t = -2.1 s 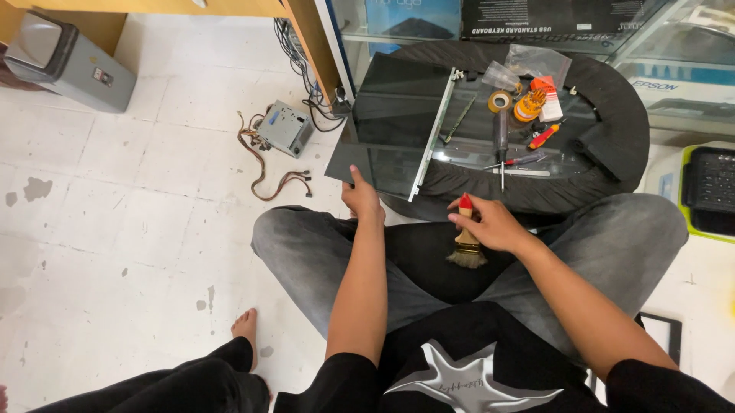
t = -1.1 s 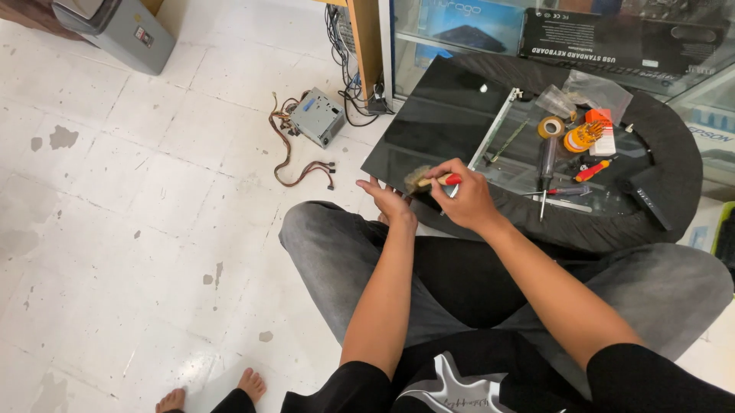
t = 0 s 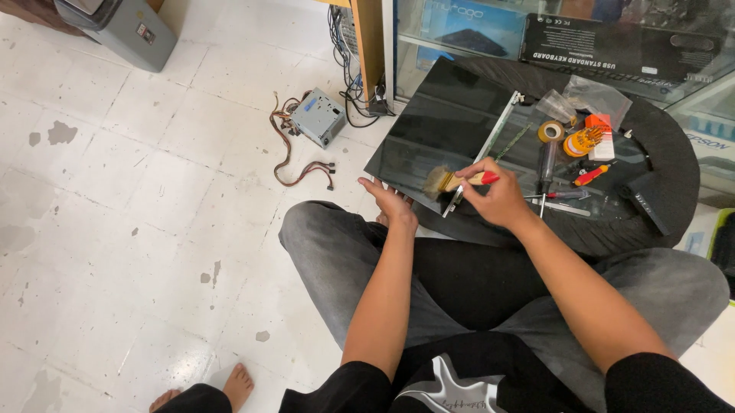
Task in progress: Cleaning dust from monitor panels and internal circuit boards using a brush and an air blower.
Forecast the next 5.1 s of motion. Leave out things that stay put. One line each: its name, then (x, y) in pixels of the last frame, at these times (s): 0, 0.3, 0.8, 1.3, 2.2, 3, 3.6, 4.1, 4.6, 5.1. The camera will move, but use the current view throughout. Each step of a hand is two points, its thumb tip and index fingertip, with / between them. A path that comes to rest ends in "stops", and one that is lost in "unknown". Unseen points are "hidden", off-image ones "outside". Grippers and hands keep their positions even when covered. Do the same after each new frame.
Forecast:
red-tipped wooden paintbrush: (459, 180) (466, 137) (430, 181) (458, 232) (503, 126) (525, 159) (638, 188) (576, 170) (629, 155) (585, 158)
narrow green circuit strip: (512, 141) (512, 141) (512, 141) (512, 141) (512, 141) (512, 141) (526, 135) (527, 122) (532, 140) (526, 157)
left hand: (361, 190)/(375, 185) (364, 179)/(376, 176) (364, 184)/(375, 182) (376, 166)/(384, 168) (411, 173)/(395, 180) (456, 161)/(419, 141) (508, 158)/(506, 144) (507, 150)/(506, 141) (507, 161)/(509, 150) (512, 171)/(515, 152)
right hand: (459, 182)/(467, 178) (468, 140)/(472, 136) (429, 189)/(433, 184) (458, 238)/(462, 231) (501, 125)/(509, 124) (526, 158)/(528, 155) (643, 183)/(647, 182) (579, 173)/(582, 164) (626, 159)/(630, 154) (580, 166)/(584, 161)

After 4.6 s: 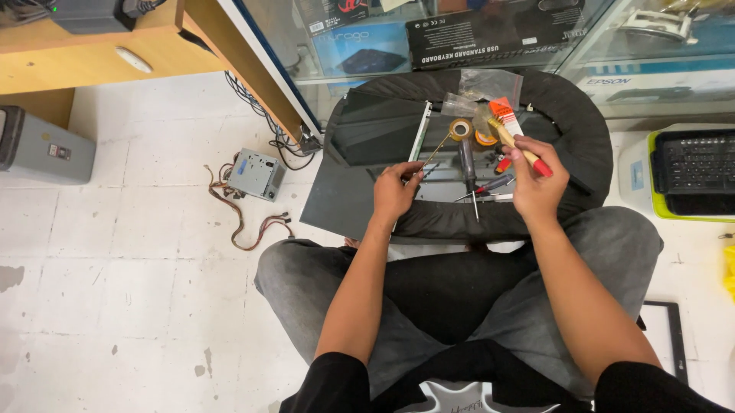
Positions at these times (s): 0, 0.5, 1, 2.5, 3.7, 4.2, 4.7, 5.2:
red-tipped wooden paintbrush: (516, 146) (478, 160) (464, 185) (537, 119) stops
black handheld air blower: (578, 170) (578, 170) (578, 170) (560, 151) (451, 246) (437, 253) (441, 247) (454, 207)
narrow green circuit strip: (436, 149) (438, 166) (453, 154) (441, 156) stops
left hand: (422, 175)/(421, 165) (432, 181)/(427, 163) (431, 182)/(424, 161) (399, 224)/(383, 201) (335, 216)/(293, 221) (324, 218)/(295, 220) (379, 205)/(354, 190) (383, 163)/(359, 147)
right hand: (515, 150)/(517, 144) (478, 169)/(478, 164) (467, 189)/(469, 185) (563, 176)/(578, 148) (456, 244)/(435, 234) (444, 251)/(424, 240) (437, 246)/(427, 234) (441, 220)/(449, 204)

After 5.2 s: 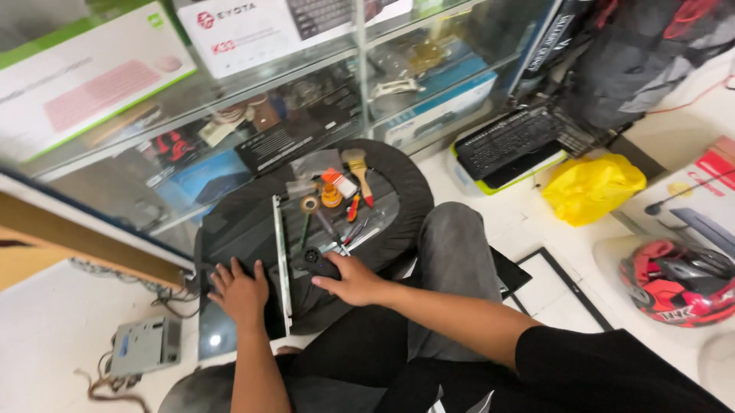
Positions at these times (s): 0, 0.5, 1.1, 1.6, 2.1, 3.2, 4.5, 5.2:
LCD monitor panel: (240, 270) (245, 268) (246, 265) (243, 274) (242, 273) (243, 267) (262, 261) (274, 268)
black handheld air blower: (319, 265) (319, 258) (294, 273) (287, 282) (282, 255) (314, 251) (318, 259) (305, 249)
left hand: (259, 262)/(233, 260) (279, 258)/(271, 248) (244, 263)/(233, 266) (238, 290)/(224, 289) (259, 301)/(231, 301) (298, 309)/(272, 281) (236, 323)/(207, 305) (252, 298)/(226, 300)
right hand: (315, 281)/(319, 265) (312, 274)/(314, 257) (297, 298)/(294, 277) (289, 302)/(292, 286) (281, 275)/(286, 261) (309, 264)/(311, 260) (317, 280)/(322, 272) (302, 256)/(306, 261)

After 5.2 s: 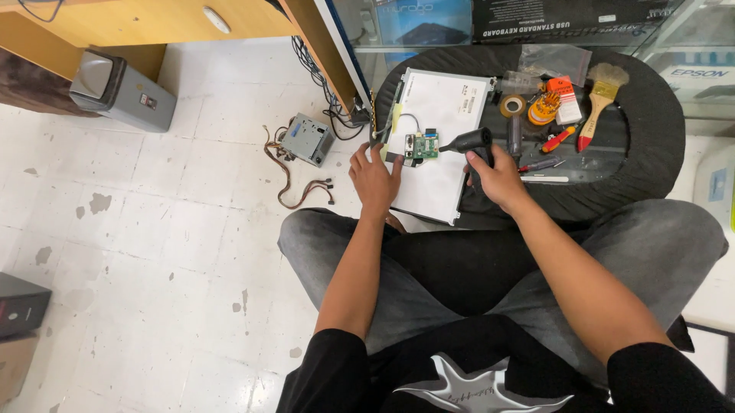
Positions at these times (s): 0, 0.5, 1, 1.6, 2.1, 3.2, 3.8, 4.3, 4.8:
black handheld air blower: (477, 147) (468, 132) (462, 136) (458, 149) (451, 153) (447, 152) (441, 149) (439, 153) (452, 149)
green controller circuit board: (421, 146) (423, 147) (418, 126) (425, 143) stops
left hand: (400, 159)/(380, 147) (435, 162)/(412, 126) (408, 130)/(399, 118) (411, 138)/(399, 131) stops
right hand: (469, 152)/(469, 159) (464, 138)/(466, 144) (457, 146)/(461, 140) (461, 148)/(456, 156) (462, 157)/(449, 149) (457, 153)/(445, 144) (452, 148)/(439, 139) (450, 152)/(439, 145) (456, 151)/(449, 148)

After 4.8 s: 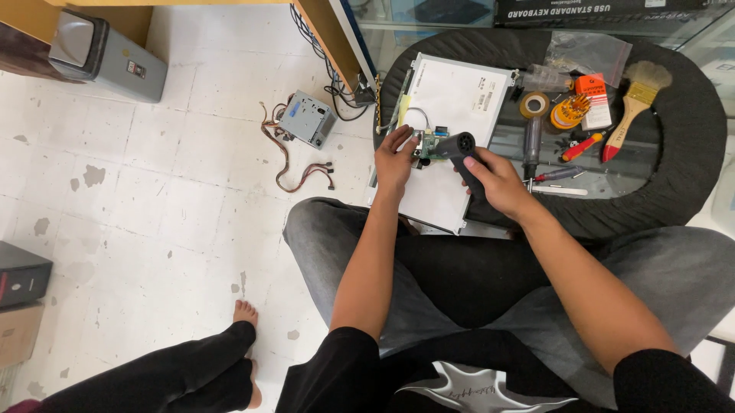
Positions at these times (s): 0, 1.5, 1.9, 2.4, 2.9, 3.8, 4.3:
black handheld air blower: (462, 156) (472, 154) (490, 165) (509, 165) (529, 127) (702, 160) (660, 177)
left hand: (416, 140)/(406, 126) (410, 136)/(408, 124) (428, 133)/(421, 122) (442, 146)/(429, 125) (443, 168)/(424, 138) (454, 169)/(425, 137) (457, 164)/(436, 132)
right hand: (467, 159)/(459, 154) (486, 147)/(472, 160) (508, 165)/(489, 168) (526, 166)/(510, 162) (547, 138)/(531, 132) (686, 164)/(728, 167) (644, 180)/(697, 178)

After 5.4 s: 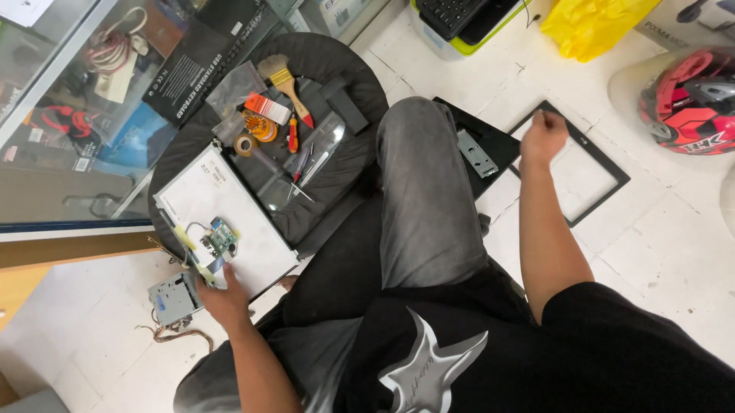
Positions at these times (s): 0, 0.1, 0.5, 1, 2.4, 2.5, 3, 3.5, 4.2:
LCD monitor panel: (225, 224) (222, 224) (227, 228) (205, 204) (622, 188) (616, 191) (589, 193) (581, 197) (581, 197)
green controller circuit board: (219, 239) (215, 239) (220, 243) (208, 229) (604, 178) (601, 179) (580, 181) (570, 194) (570, 194)
left hand: (229, 264)/(197, 275) (219, 269)/(197, 282) (204, 280)/(228, 302) (188, 277)/(219, 292) (365, 201)/(363, 205) (367, 200)/(363, 204) (372, 201)/(370, 206) (375, 203)/(373, 207) (372, 209)/(369, 210)
right hand: (539, 113)/(541, 113) (539, 148)/(538, 150) (498, 178)/(494, 183) (434, 75)/(430, 71) (587, 223)/(601, 216) (581, 220)/(594, 215) (559, 219)/(566, 229) (566, 221)/(571, 235) (502, 169)/(494, 176)

